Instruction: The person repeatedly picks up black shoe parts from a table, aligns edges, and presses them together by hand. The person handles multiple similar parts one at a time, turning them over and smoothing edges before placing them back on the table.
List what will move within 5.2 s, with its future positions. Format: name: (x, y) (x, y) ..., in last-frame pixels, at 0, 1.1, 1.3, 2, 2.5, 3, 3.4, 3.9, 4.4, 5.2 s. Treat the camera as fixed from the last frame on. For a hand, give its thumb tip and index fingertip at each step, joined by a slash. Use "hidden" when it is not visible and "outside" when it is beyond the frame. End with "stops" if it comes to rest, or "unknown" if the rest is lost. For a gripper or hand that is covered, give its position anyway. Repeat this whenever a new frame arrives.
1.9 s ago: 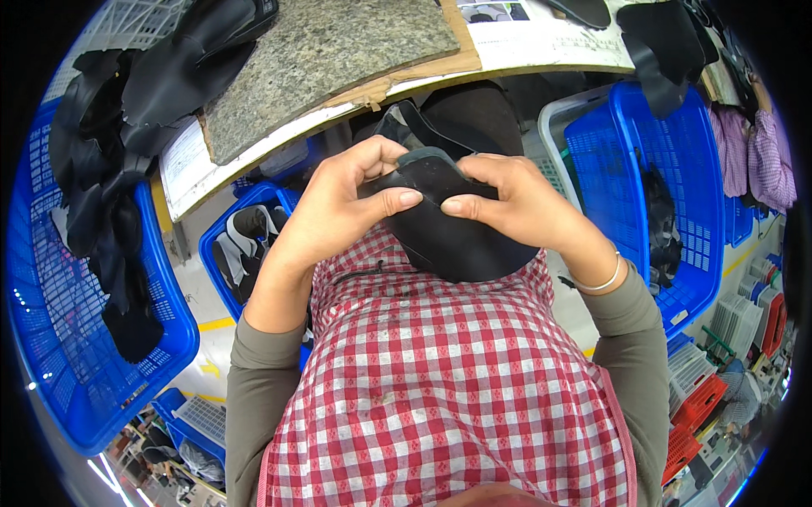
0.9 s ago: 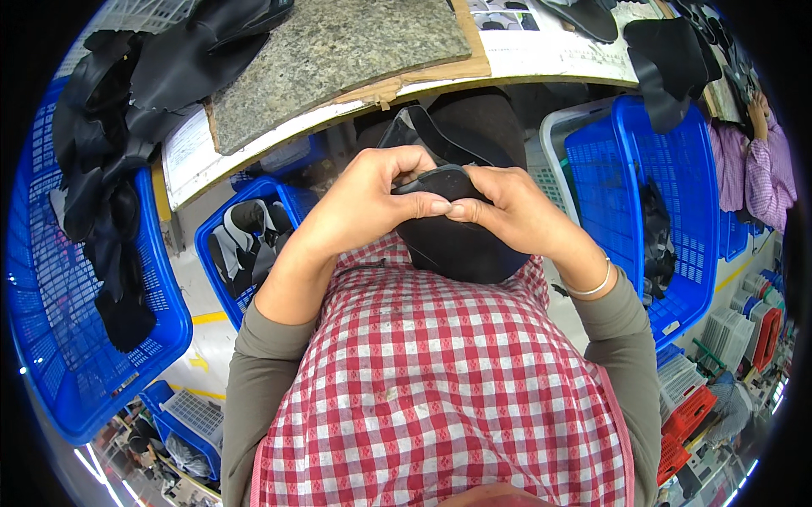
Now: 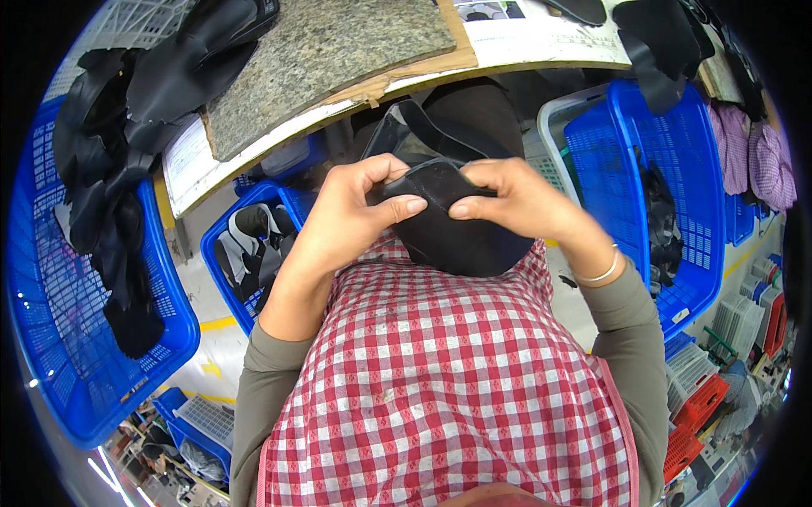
black leather shoe upper: (450, 209) (454, 213) (452, 209) (316, 247) (383, 204) (377, 174) (353, 166) (359, 170) (402, 158) (397, 179)
left hand: (424, 204)/(416, 190) (429, 194)/(408, 188) (416, 187)/(398, 184) (255, 112)/(289, 116) (372, 150)/(369, 162) (331, 236)/(346, 202) (349, 194)/(354, 174) (350, 233)/(353, 220) (407, 202)/(413, 182) (370, 176)/(376, 152)
right hand: (444, 209)/(452, 197) (434, 216)/(437, 196) (446, 218)/(451, 193) (399, 188)/(384, 156) (437, 200)/(431, 169) (449, 176)/(450, 143) (448, 202)/(431, 183) (444, 211)/(416, 182) (471, 178)/(469, 158) (404, 182)/(402, 171)

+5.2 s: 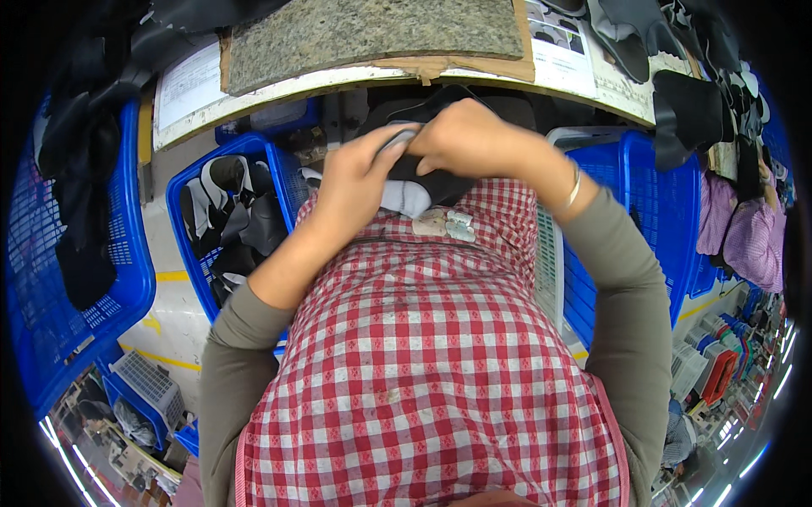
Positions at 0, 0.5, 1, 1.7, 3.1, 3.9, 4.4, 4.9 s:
black leather shoe upper: (425, 165) (416, 181) (417, 192) (421, 187) (421, 182) (424, 181) (427, 176) (435, 174)
left hand: (402, 154)/(415, 132) (410, 155)/(411, 142) (430, 159)/(426, 156) (415, 174)/(426, 162) (428, 192)/(434, 182) (434, 183)/(440, 159) (431, 181)/(440, 159) (451, 161)/(461, 134)
right hand: (428, 169)/(427, 157) (445, 190)/(438, 166) (443, 185)/(444, 175) (448, 183)/(461, 161) (454, 178)/(455, 138) (459, 171)/(468, 148) (464, 164)/(474, 140) (461, 160)/(467, 150)

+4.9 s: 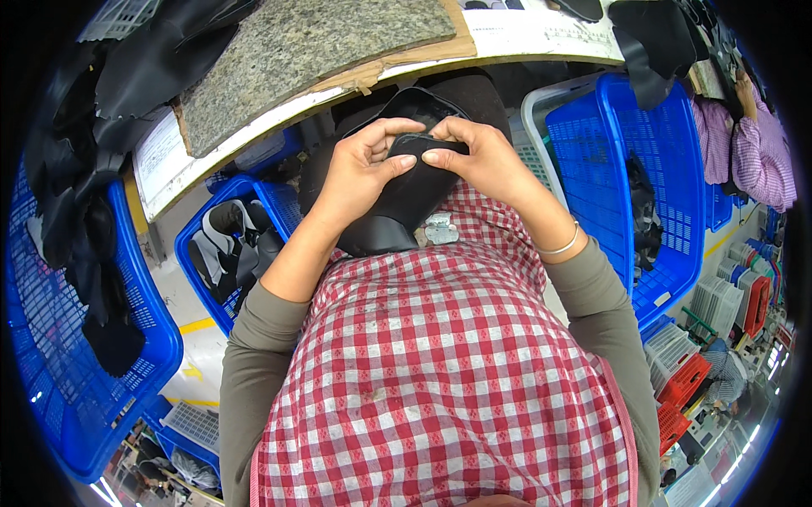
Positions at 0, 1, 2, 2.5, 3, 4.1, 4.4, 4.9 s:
black leather shoe upper: (403, 177) (399, 186) (432, 181) hidden hidden (54, 252) (84, 290) (84, 290)
black shoe upper with tongue label: (165, 57) (165, 57) (165, 57) (165, 57) (165, 57) (165, 57) outside (212, 19)
left hand: (414, 161)/(418, 131) (399, 146)/(407, 150) (407, 209)/(397, 187) (288, 1)/outside unknown
right hand: (425, 157)/(431, 144) (420, 178)/(427, 148) (455, 175)/(464, 161) outside (477, 67)/(463, 65) outside outside unknown

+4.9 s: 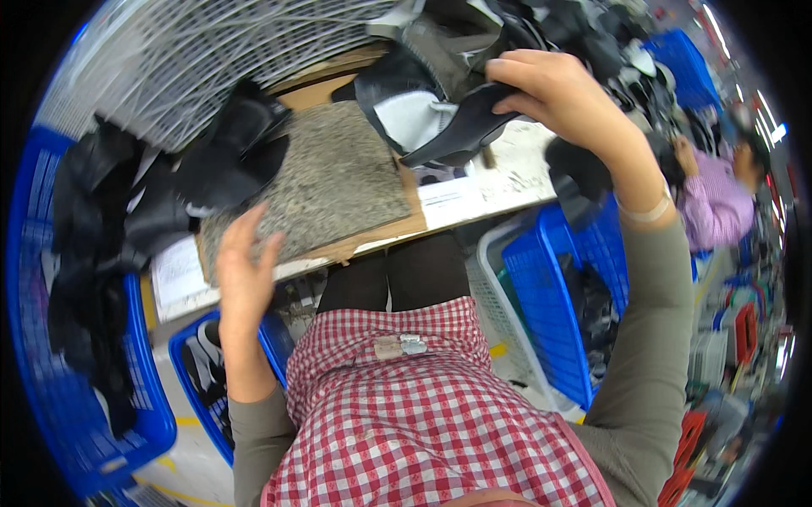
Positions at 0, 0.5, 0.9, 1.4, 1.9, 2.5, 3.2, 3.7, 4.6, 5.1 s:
black leather shoe upper: (438, 95) (267, 219) (241, 234) (287, 242) (253, 334) (312, 361) (352, 361) (341, 342) (355, 335) (357, 353)
left hand: (272, 239)/(257, 207) (281, 267)/(269, 241) (240, 218)/(210, 202) (298, 249)/(300, 229) (290, 350)/(291, 341) (345, 393)/(345, 382) (341, 323)/(332, 307) (339, 316)/(333, 300) (365, 326)/(358, 315) (383, 293)/(384, 282)
right hand: (502, 108)/(488, 77) (365, 196)/(344, 181) (362, 235)/(345, 208) (392, 243)/(371, 236) (383, 334)/(372, 332) (415, 368)/(406, 354) (413, 336)/(400, 331) (391, 279)/(399, 263) (428, 326)/(420, 300) (369, 314)/(367, 306)

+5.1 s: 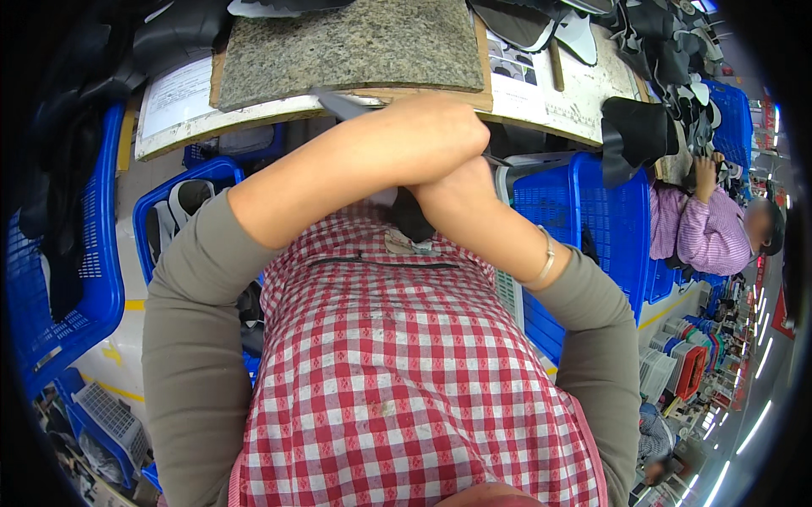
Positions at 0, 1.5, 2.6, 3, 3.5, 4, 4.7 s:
left hand: (442, 155)/(445, 145) (392, 183)/(400, 178) (387, 180)/(397, 174) (389, 190)/(387, 182) (403, 201)/(406, 192) (407, 199)/(411, 182) (406, 194)/(415, 176)
right hand: (408, 180)/(407, 171) (424, 196)/(425, 178) (416, 182)/(427, 166) (428, 180)/(445, 157) (426, 192)/(429, 165) (426, 194)/(438, 171) (433, 183)/(445, 173)

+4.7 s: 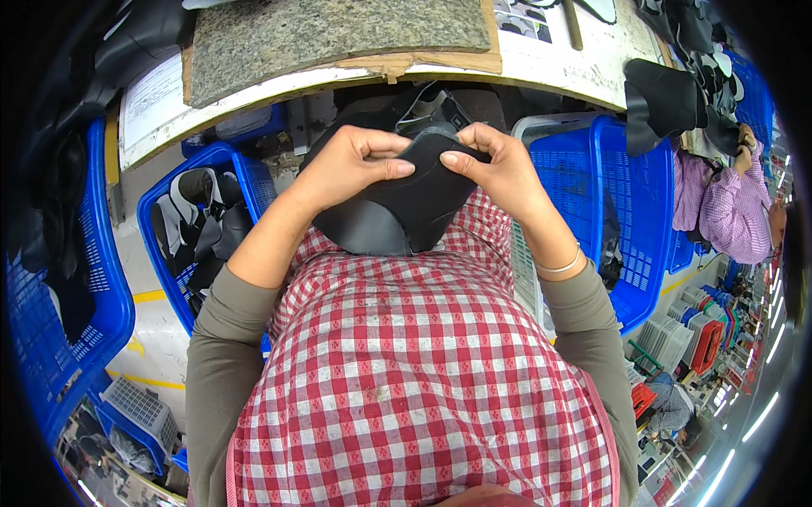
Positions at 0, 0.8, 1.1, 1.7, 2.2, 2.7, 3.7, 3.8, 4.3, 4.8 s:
black leather shoe upper: (403, 184) (403, 188) (404, 176) outside outside outside (413, 1) (409, 7) (383, 28) (388, 33)
left hand: (407, 172)/(417, 150) (432, 139)/(417, 134) (384, 190)/(382, 178) (407, 40)/outside (419, 11)/outside (337, 11)/outside (323, 71)/(360, 50) (316, 81)/(351, 55) (328, 115)/(348, 74) (341, 117)/(367, 74)
right hand: (438, 159)/(450, 146) (428, 161)/(439, 145) (446, 182)/(454, 154) (464, 58)/(471, 25) (480, 24)/(494, 17) (577, 18)/(550, 7) (415, 57)/(394, 21) (423, 59)/(410, 36) (424, 75)/(420, 62) (439, 92)/(435, 81)

